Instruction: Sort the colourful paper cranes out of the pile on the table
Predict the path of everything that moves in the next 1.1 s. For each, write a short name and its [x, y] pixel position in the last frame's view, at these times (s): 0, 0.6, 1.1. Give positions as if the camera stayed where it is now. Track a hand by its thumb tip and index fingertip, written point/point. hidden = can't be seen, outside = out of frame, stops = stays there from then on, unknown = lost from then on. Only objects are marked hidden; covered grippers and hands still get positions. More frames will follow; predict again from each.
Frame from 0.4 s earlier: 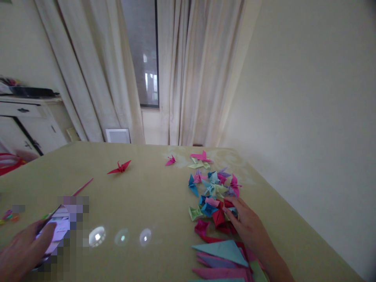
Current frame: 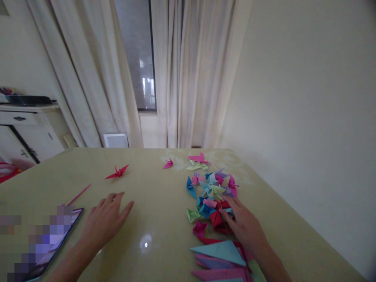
left hand: [127, 204]/[124, 196] [178, 167]/[175, 161] [187, 162]/[189, 154]
right hand: [223, 208]/[220, 199] [224, 206]/[223, 193] [225, 204]/[225, 193]

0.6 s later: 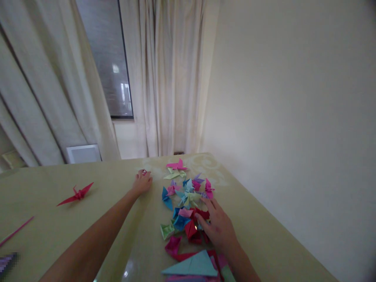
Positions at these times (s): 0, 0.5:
left hand: [154, 177]/[152, 171] [161, 171]/[164, 162]

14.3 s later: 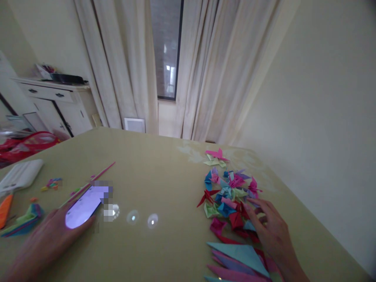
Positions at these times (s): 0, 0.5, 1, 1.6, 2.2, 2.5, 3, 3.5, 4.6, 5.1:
black smartphone: hidden hidden [100, 193] [116, 183] stops
stack of pink, teal and purple folded papers: [238, 263] [238, 263] [238, 263] [253, 275] [242, 224] [242, 219] [225, 176] [225, 171] [234, 181] [237, 177]
right hand: [246, 205]/[245, 200] [247, 206]/[246, 201] [258, 205]/[255, 199] outside/[263, 250] [248, 236]/[248, 217] [263, 213]/[257, 209] [240, 173]/[238, 166] [243, 169]/[242, 157] [244, 165]/[245, 161] [244, 168]/[245, 161]

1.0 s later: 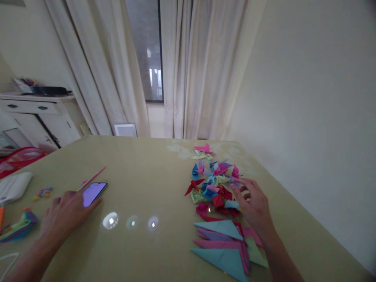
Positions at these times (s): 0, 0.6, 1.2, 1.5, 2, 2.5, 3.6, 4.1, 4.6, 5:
black smartphone: [92, 193] [106, 181] stops
stack of pink, teal and purple folded papers: [222, 244] [234, 244] [222, 203] [221, 198] [205, 164] [205, 160] [208, 165] [209, 162] [210, 162] [211, 166]
left hand: [101, 193]/[89, 189] [226, 255]/[228, 226] [224, 220]/[220, 193] [217, 194]/[219, 184] [208, 173]/[201, 162] [198, 163]/[197, 156] [203, 165]/[202, 169] [204, 161]/[209, 165] [203, 163]/[200, 170] [204, 167]/[208, 169]
right hand: [233, 185]/[233, 181] [240, 259]/[242, 223] [225, 210]/[226, 197] [236, 190]/[233, 188] [217, 160]/[216, 154] [218, 156]/[218, 146] [213, 151]/[216, 148] [214, 154]/[215, 148] unknown

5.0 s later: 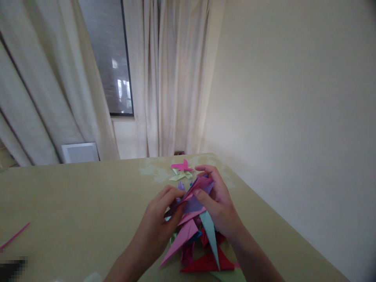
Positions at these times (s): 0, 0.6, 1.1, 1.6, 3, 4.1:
pile of colourful paper cranes: [197, 235] [197, 235] [197, 235] [197, 235] [194, 207] [158, 224]
flat bright pink origami: [182, 166] [182, 166] [182, 166] [182, 166] [182, 172] [81, 261]
stack of pink, teal and purple folded papers: [193, 200] [192, 205] [188, 202] [186, 195] [188, 217] hidden
left hand: [185, 202]/[190, 203] [185, 202]/[196, 188] [182, 198]/[182, 192] [168, 191]/[172, 193] [189, 174]/[187, 184] [188, 260]/[200, 243]
right hand: [195, 189]/[197, 170] [193, 191]/[193, 176] [194, 188]/[193, 176] [199, 178]/[199, 171] [215, 247]/[215, 215] [171, 205]/[168, 190]

